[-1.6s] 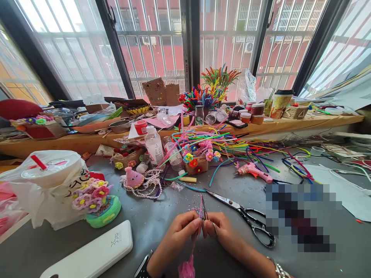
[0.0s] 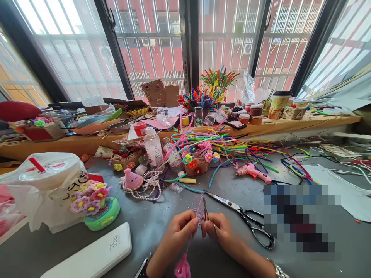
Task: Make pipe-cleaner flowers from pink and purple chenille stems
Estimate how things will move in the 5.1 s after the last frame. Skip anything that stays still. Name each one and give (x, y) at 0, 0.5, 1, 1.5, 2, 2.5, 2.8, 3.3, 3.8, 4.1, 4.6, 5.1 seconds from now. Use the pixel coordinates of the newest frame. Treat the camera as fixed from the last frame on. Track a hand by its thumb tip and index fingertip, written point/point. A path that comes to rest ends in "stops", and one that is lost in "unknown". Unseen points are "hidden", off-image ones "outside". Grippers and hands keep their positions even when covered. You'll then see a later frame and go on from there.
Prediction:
pink pipe-cleaner flower with stem: (183, 268) (185, 266) (196, 224) (195, 211) (191, 205) (193, 206) (191, 205) (189, 205) (191, 207) (191, 208) stops
small metal scissors: (206, 214) (206, 214) (219, 201) (224, 196) (204, 219) (202, 222) stops
left hand: (199, 218)/(194, 233) (199, 215)/(194, 230) (204, 223)/(201, 219) (198, 216)/(197, 208) (188, 205)/(190, 201) (195, 210)/(191, 205) (194, 209)/(189, 204) (194, 208)/(189, 203) (190, 204)/(191, 203) (190, 204)/(192, 207) (189, 203)/(191, 206) (189, 206)/(188, 206)
right hand: (208, 223)/(207, 241) (202, 220)/(208, 238) (218, 202)/(215, 220) (224, 197)/(216, 213) (197, 230)/(207, 236) (194, 232)/(206, 239) (196, 227)/(209, 240) (196, 227)/(209, 240) (194, 233)/(206, 240) (193, 237)/(202, 238) (194, 229)/(209, 240) (193, 236)/(203, 240)

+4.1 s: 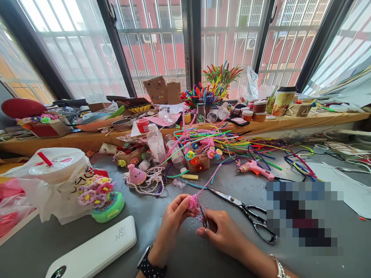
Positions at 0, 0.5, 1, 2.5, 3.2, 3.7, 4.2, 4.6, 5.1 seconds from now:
right hand: (196, 230)/(204, 231) (197, 222)/(211, 233) (195, 229)/(205, 233) (197, 221)/(209, 233) (195, 225)/(207, 233) (199, 219)/(209, 231) (195, 227)/(207, 233) (197, 222)/(210, 232) (195, 227)/(208, 232)

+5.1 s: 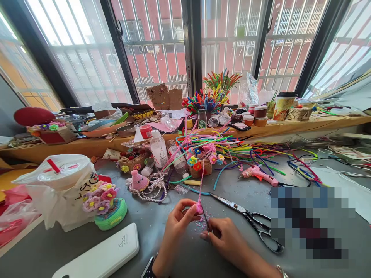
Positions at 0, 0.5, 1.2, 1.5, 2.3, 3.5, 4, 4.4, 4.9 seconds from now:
right hand: (199, 236)/(212, 241) (202, 228)/(215, 238) (202, 226)/(215, 239) (198, 234)/(211, 241) (201, 230)/(214, 241) (199, 236)/(215, 242) (200, 228)/(217, 239) (201, 229)/(215, 240) (199, 235)/(214, 241)

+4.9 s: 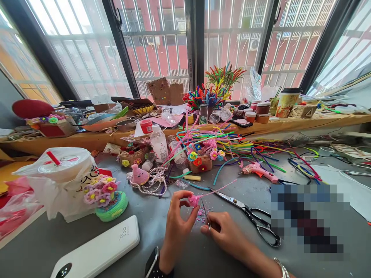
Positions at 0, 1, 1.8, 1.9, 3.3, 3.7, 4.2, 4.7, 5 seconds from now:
left hand: (195, 206)/(192, 196) (196, 200)/(201, 207) (198, 203)/(190, 195) (197, 203)/(190, 196) (199, 206)/(195, 200) (197, 203)/(195, 197) stops
right hand: (199, 228)/(213, 234) (203, 219)/(213, 230) (201, 224)/(211, 226) (200, 225)/(211, 226) (199, 228)/(216, 235) (201, 222)/(217, 232) (201, 221)/(217, 232) (199, 225)/(211, 232) (198, 230)/(208, 233)

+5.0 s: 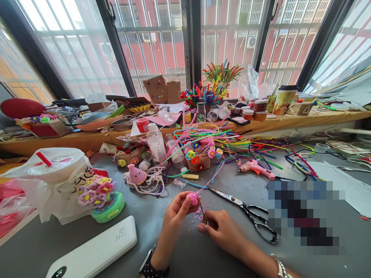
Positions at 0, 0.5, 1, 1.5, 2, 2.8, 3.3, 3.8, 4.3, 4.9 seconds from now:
left hand: (192, 198)/(194, 195) (192, 198)/(194, 195) (191, 197)/(195, 197) (191, 198)/(195, 201) (190, 198)/(194, 200) (194, 199)/(196, 201) (195, 201)/(197, 203) (194, 199)/(195, 202) (195, 199)/(196, 204) (195, 200)/(198, 205)
right hand: (196, 229)/(206, 232) (197, 223)/(212, 233) (197, 227)/(206, 231) (198, 223)/(212, 233) (198, 223)/(213, 233) (199, 221)/(213, 231) (197, 227)/(208, 233) (199, 222)/(211, 233) (198, 222)/(211, 233) (197, 226)/(209, 235)

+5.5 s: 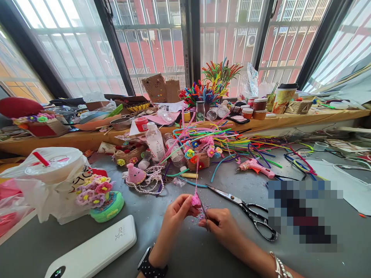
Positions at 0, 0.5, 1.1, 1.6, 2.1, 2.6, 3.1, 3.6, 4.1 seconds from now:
left hand: (193, 198)/(197, 202) (194, 199)/(195, 200) (194, 199)/(193, 196) (198, 202)/(198, 199) (197, 206)/(194, 201) stops

